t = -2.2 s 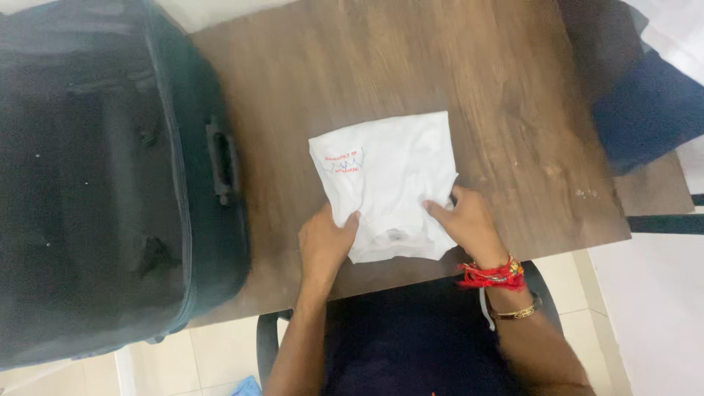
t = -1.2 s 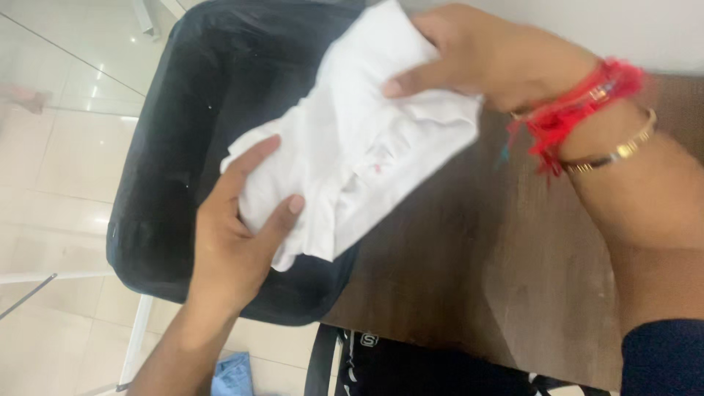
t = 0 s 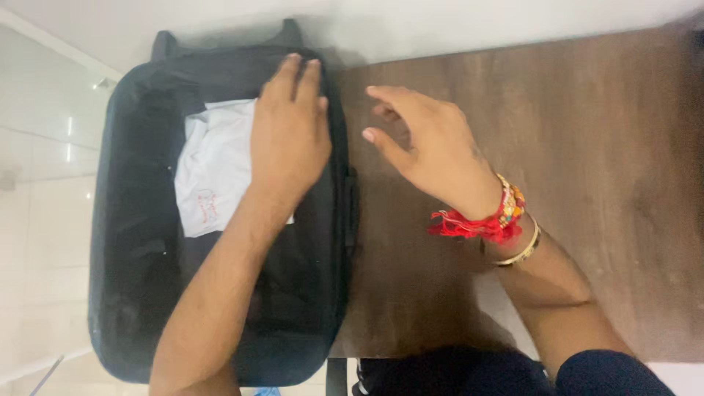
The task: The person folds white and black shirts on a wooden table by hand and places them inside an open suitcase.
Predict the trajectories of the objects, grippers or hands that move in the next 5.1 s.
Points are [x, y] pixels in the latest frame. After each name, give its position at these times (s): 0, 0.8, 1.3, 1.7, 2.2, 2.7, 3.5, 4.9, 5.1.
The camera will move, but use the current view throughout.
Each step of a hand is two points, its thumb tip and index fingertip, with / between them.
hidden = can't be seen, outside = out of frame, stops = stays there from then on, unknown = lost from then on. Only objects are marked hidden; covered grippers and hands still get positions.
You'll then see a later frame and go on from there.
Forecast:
white polo shirt with blue collar: hidden outside outside [555, 233] [506, 258] [550, 274] [547, 281] [587, 300] [579, 282]
left hand: [317, 116]/[309, 77] outside outside/[702, 213] [513, 275]/[486, 239] [552, 374]/[518, 329] [564, 333]/[547, 295] [503, 285]/[496, 260] [489, 239]/[491, 186] [482, 203]/[466, 168]
right hand: [367, 139]/[369, 93] outside outside [493, 356]/[490, 350] [561, 263]/[567, 263] [646, 217]/[631, 217] [594, 232]/[605, 201] outside [689, 189]/[679, 168]

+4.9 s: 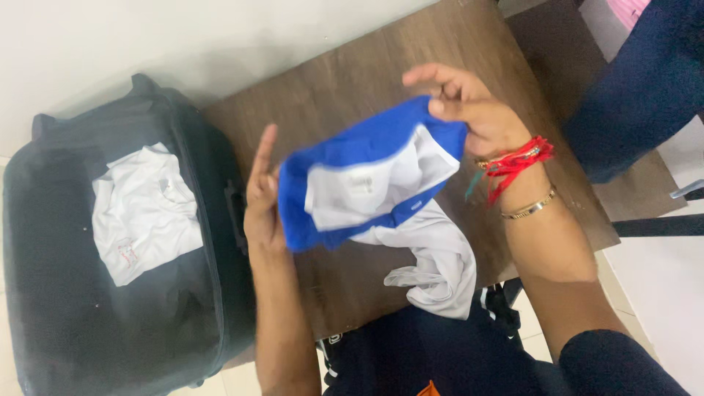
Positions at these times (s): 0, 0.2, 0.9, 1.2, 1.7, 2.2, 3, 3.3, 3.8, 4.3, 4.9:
white polo shirt with blue collar: [398, 209] [388, 197] [384, 194] stops
left hand: [276, 190]/[282, 146] [298, 163]/[276, 138] [371, 133]/[364, 132] [373, 133]/[369, 130] [368, 131]/[367, 133] [369, 132]/[369, 134] [364, 131]/[363, 133] [364, 134]/[364, 135] [368, 135]/[367, 138] [362, 134]/[363, 136] [371, 136]/[369, 136]
right hand: [436, 113]/[412, 84] [419, 93]/[414, 78] [381, 129]/[381, 130] [389, 125]/[385, 128] [380, 130]/[381, 128] [377, 134]/[377, 132] [372, 137]/[374, 134] [379, 135]/[371, 135] [370, 142]/[375, 138] [370, 136]/[370, 132] [382, 130]/[378, 135]

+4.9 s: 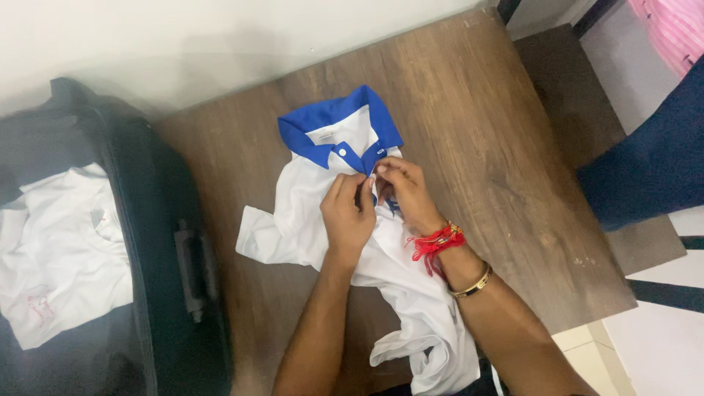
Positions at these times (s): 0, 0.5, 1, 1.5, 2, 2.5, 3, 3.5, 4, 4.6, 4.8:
left hand: [368, 180]/[365, 180] [367, 181]/[362, 176] [349, 172]/[341, 169] [356, 176]/[352, 163] [359, 177]/[360, 170] [353, 180]/[353, 172] [353, 188]/[346, 169] [360, 177]/[355, 173] [357, 181]/[353, 174] [349, 174]/[345, 176] [359, 177]/[354, 178]
right hand: [379, 170]/[375, 174] [389, 159]/[391, 162] [387, 161]/[396, 152] [374, 169]/[373, 161] [372, 170]/[370, 163] [392, 169]/[397, 159] [402, 149]/[409, 143] [368, 179]/[371, 164] [366, 183]/[369, 173] [375, 170]/[386, 160] [365, 177]/[374, 167]

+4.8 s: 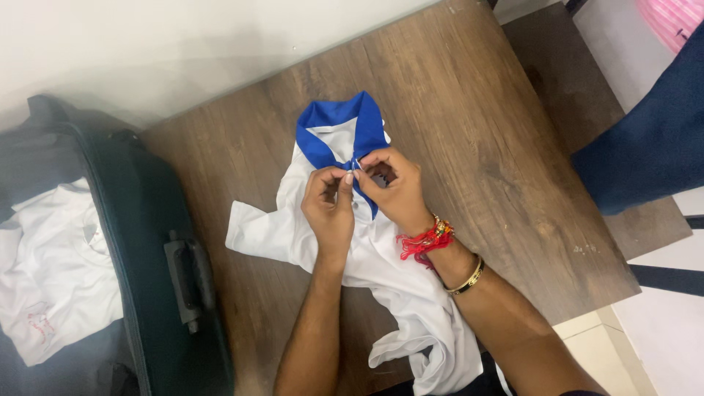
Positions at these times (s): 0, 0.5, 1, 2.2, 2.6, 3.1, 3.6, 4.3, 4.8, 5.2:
white polo shirt with blue collar: [370, 255] [369, 253] [368, 253] [370, 255] [369, 256] [368, 256] [367, 247] [375, 274] [370, 266] [372, 261]
left hand: [349, 174]/[344, 175] [345, 173]/[342, 173] [347, 175]/[346, 172] [341, 177]/[336, 181] [344, 178]/[341, 182] [347, 186]/[345, 186] [320, 191]/[293, 178] [261, 184]/[249, 168] [255, 182]/[262, 133] [136, 125]/[130, 110]
right hand: [356, 173]/[365, 163] [357, 176]/[358, 162] [356, 177]/[356, 164] [351, 179]/[351, 171] [353, 179]/[356, 176] [393, 159]/[380, 169] [374, 172]/[389, 143] [446, 213]/[385, 181] [464, 195]/[461, 171] [508, 299]/[457, 258]

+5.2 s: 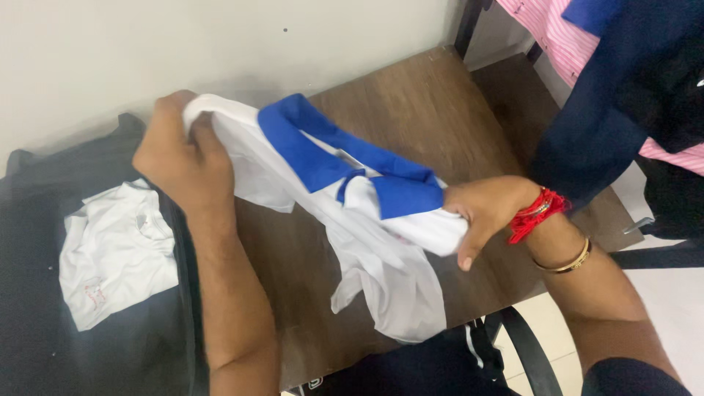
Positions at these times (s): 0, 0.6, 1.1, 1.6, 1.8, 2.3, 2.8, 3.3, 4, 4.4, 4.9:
white polo shirt with blue collar: [357, 222] [350, 66] [385, 191] [365, 219] [362, 212] [372, 160] [375, 164] [374, 178] [374, 192] [365, 185] [374, 183]
left hand: [202, 122]/[200, 112] [87, 63]/[94, 36] [274, 227]/[283, 213] [308, 220]/[287, 193] [330, 222]/[297, 202] [314, 161]/[295, 135] [308, 294]/[310, 270] [303, 330]/[314, 314] [278, 282]/[282, 278] [283, 225]/[262, 207] [275, 261]/[259, 254]
right hand: [467, 259]/[429, 233] [581, 68]/[593, 44] [451, 302]/[440, 286] [365, 261]/[350, 244] [388, 190]/[388, 162] [436, 179]/[451, 152] [455, 219]/[466, 188] [490, 231]/[487, 223] [508, 219]/[508, 214] [465, 172]/[476, 155] [433, 208]/[439, 184]

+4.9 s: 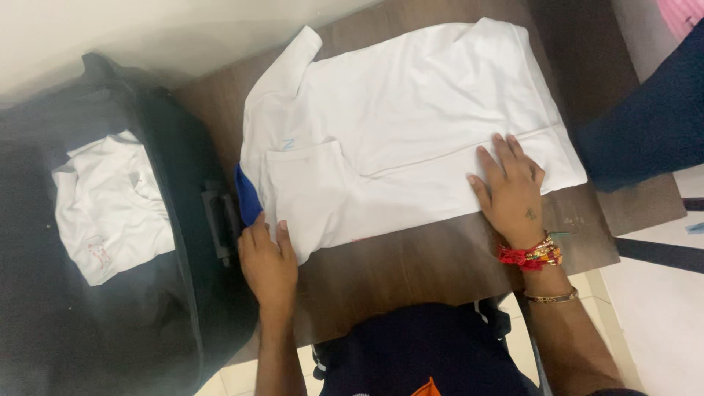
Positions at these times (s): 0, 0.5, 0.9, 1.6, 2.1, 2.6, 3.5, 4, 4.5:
white polo shirt with blue collar: [401, 141] [403, 137] [410, 130] [404, 133] [408, 139] [405, 165] [398, 146] [410, 167] [412, 170]
left hand: [282, 225]/[264, 215] [275, 248]/[264, 229] [319, 254]/[264, 228] [287, 260]/[276, 250] [342, 219]/[310, 187] [293, 148]/[283, 133] [269, 78]/[251, 52] [285, 226]/[289, 193] [288, 251]/[315, 217]
right hand: [468, 178]/[480, 150] [310, 167]/[303, 150] [291, 165]/[287, 154] [292, 160]/[284, 124] [423, 177]/[433, 139] [484, 105]/[478, 83] [496, 53]/[491, 38] [533, 159]/[519, 152] [561, 170]/[548, 161]

